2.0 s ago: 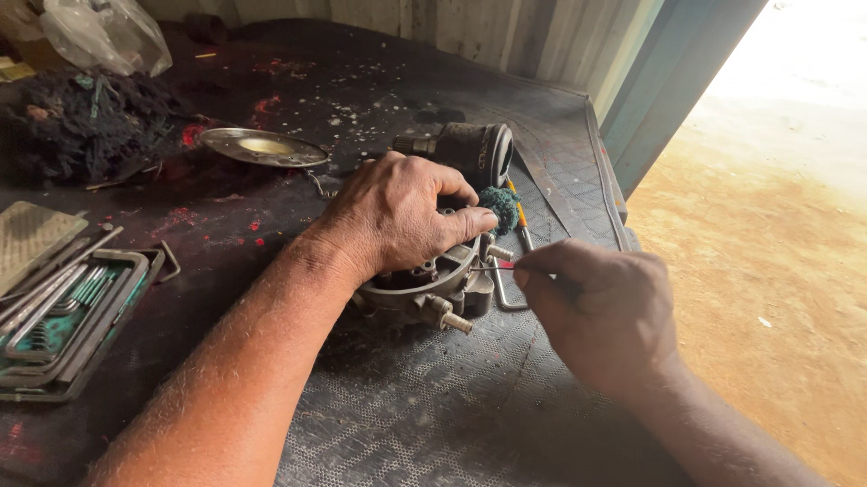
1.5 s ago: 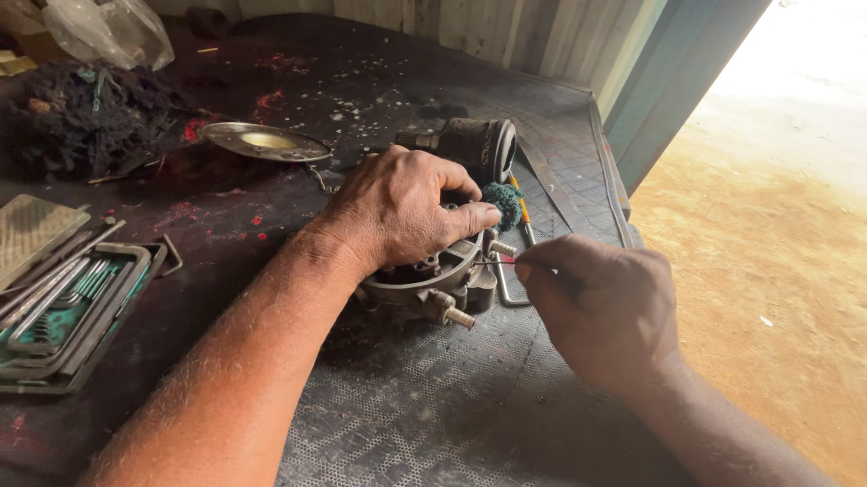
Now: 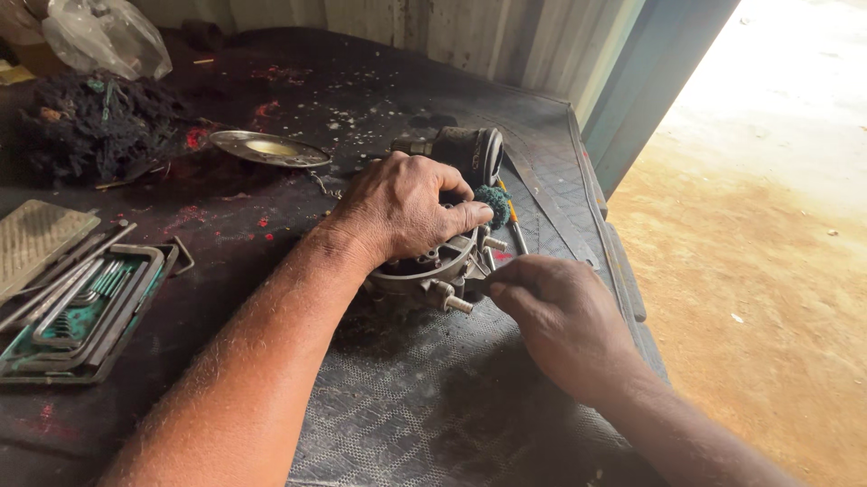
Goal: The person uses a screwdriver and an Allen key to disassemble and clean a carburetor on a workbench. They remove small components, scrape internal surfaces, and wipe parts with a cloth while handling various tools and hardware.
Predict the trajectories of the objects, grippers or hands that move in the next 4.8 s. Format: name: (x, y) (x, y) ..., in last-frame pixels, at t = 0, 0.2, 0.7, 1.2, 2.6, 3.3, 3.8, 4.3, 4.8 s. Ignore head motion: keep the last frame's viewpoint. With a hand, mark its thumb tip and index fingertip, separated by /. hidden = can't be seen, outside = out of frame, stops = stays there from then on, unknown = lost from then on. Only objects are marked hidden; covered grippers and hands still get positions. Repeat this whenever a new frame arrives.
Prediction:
small thin Allen key: (485, 280) (487, 270) (484, 270) (498, 265) (508, 257) (499, 260) (489, 263) (489, 257) (493, 255)
right hand: (495, 286)/(492, 288) (498, 281)/(495, 280) (496, 282)/(493, 281) (514, 277)/(509, 267) (513, 268)/(510, 258) (509, 270)/(506, 261) (504, 269)/(503, 270) (506, 265)/(498, 268) (504, 261)/(500, 260)

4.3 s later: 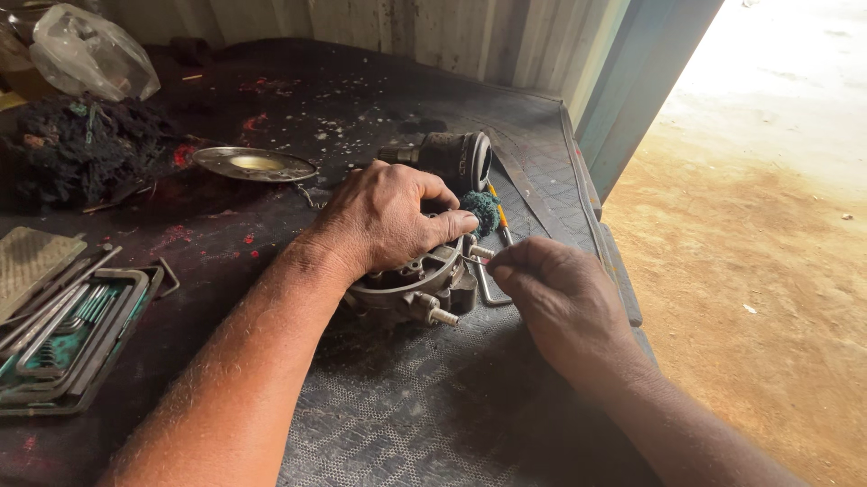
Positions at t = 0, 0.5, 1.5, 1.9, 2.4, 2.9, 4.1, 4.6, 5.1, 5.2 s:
round metal carburetor body: (409, 266) (409, 267) (406, 270) (407, 271) (405, 270) (404, 272) (410, 244) stops
left hand: (474, 228)/(450, 211) (474, 226)/(450, 210) (473, 231)/(451, 216) (473, 232)/(450, 217) (474, 232)/(452, 216) (469, 234)/(452, 215) (412, 345)/(415, 202) stops
right hand: (498, 272)/(491, 275) (496, 268)/(493, 267) (495, 285)/(488, 270) (493, 290)/(485, 274) (496, 286)/(482, 273) (498, 289)/(489, 276) (481, 285)/(478, 282) (492, 283)/(481, 268) stops

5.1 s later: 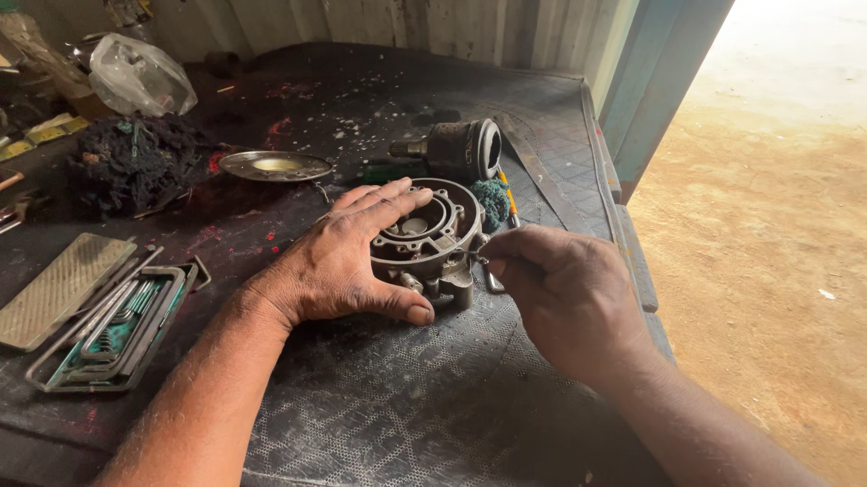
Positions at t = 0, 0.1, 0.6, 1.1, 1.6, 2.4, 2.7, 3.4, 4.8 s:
left hand: (425, 330)/(425, 191) (425, 330)/(425, 191) (426, 329)/(426, 190) (431, 329)/(427, 190) (433, 327)/(427, 190) (430, 314)/(421, 185) (422, 299)/(405, 178) (413, 290)/(396, 175) (410, 289)/(391, 179)

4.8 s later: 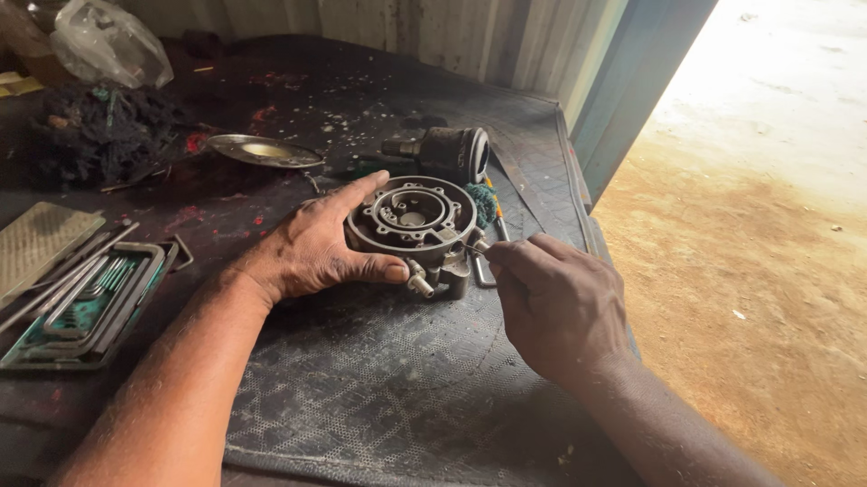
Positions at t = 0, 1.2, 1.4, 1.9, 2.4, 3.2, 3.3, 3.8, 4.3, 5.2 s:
round metal carburetor body: (416, 229) (417, 229) (416, 228) (414, 229) (414, 228) (419, 230) (419, 231) (395, 212) (458, 191) (413, 224)
small thin Allen key: (481, 253) (477, 257) (483, 251) (477, 256) (485, 255) (518, 235) (523, 225) (488, 232) (523, 224) (460, 260)
left hand: (401, 281)/(381, 175) (404, 282)/(381, 175) (402, 282)/(382, 176) (403, 282)/(381, 176) (403, 281)/(380, 174) (441, 323)/(411, 178) (453, 316)/(422, 183) (384, 215)/(375, 178) (498, 155)/(485, 147) (455, 198)/(448, 188)
right hand: (494, 267)/(489, 260) (488, 269)/(484, 266) (495, 260)/(493, 254) (488, 266)/(484, 261) (493, 263)/(489, 257) (519, 240)/(520, 232) (528, 236)/(527, 228) (506, 249)/(502, 234) (532, 240)/(535, 234) (481, 271)/(476, 265)

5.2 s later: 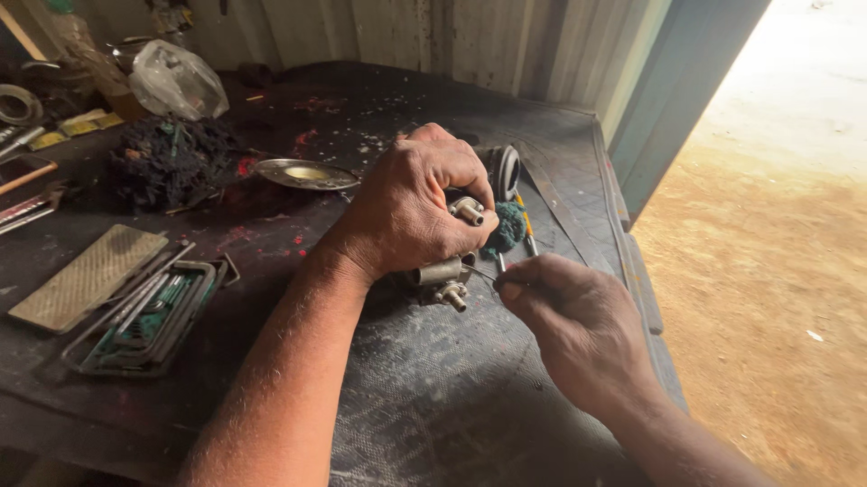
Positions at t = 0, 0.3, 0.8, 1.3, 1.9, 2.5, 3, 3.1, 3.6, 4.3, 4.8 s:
left hand: (482, 217)/(475, 209) (488, 224)/(479, 213) (465, 212)/(462, 201) (478, 221)/(471, 211) (488, 226)/(480, 214) (492, 227)/(481, 214) (491, 226)/(481, 212) (490, 223)/(480, 211) (486, 222)/(478, 210) (489, 222)/(481, 211) (492, 226)/(484, 211)
right hand: (509, 289)/(504, 283) (514, 285)/(504, 277) (508, 272)/(503, 261) (503, 283)/(496, 266) (511, 290)/(500, 280) (508, 290)/(502, 281) (509, 288)/(503, 277) (510, 285)/(506, 273) (511, 280)/(503, 271) (503, 286)/(497, 278) (507, 291)/(504, 286)

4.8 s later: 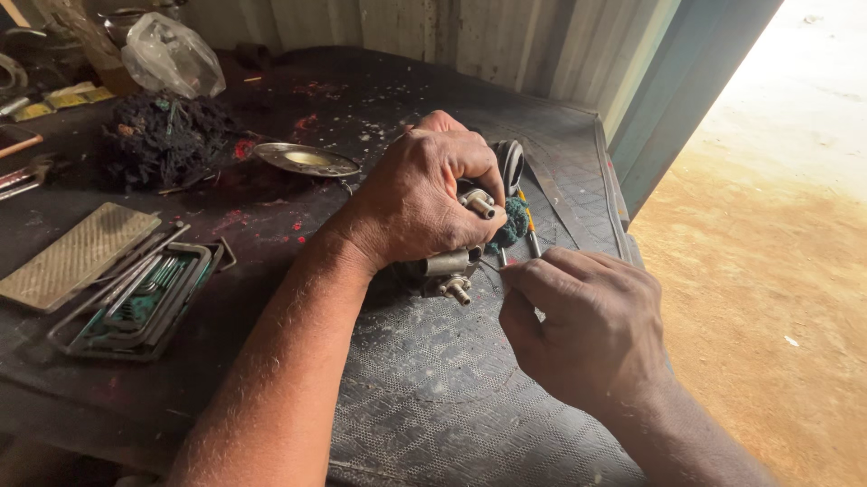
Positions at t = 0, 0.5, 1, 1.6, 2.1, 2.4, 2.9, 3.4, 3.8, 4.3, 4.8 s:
small thin Allen key: (499, 271) (498, 275) (494, 271) (494, 264) (493, 274) (509, 258) (499, 255) (507, 259) (511, 254) (511, 251) (512, 263)
right hand: (510, 286)/(508, 280) (512, 284)/(505, 276) (513, 281)/(507, 271) (506, 277)/(503, 265) (512, 280)/(499, 269) (524, 267)/(519, 255) (516, 277)/(510, 259) (524, 270)/(519, 260) (523, 266)/(519, 257) (528, 263)/(523, 250) (525, 270)/(522, 262)

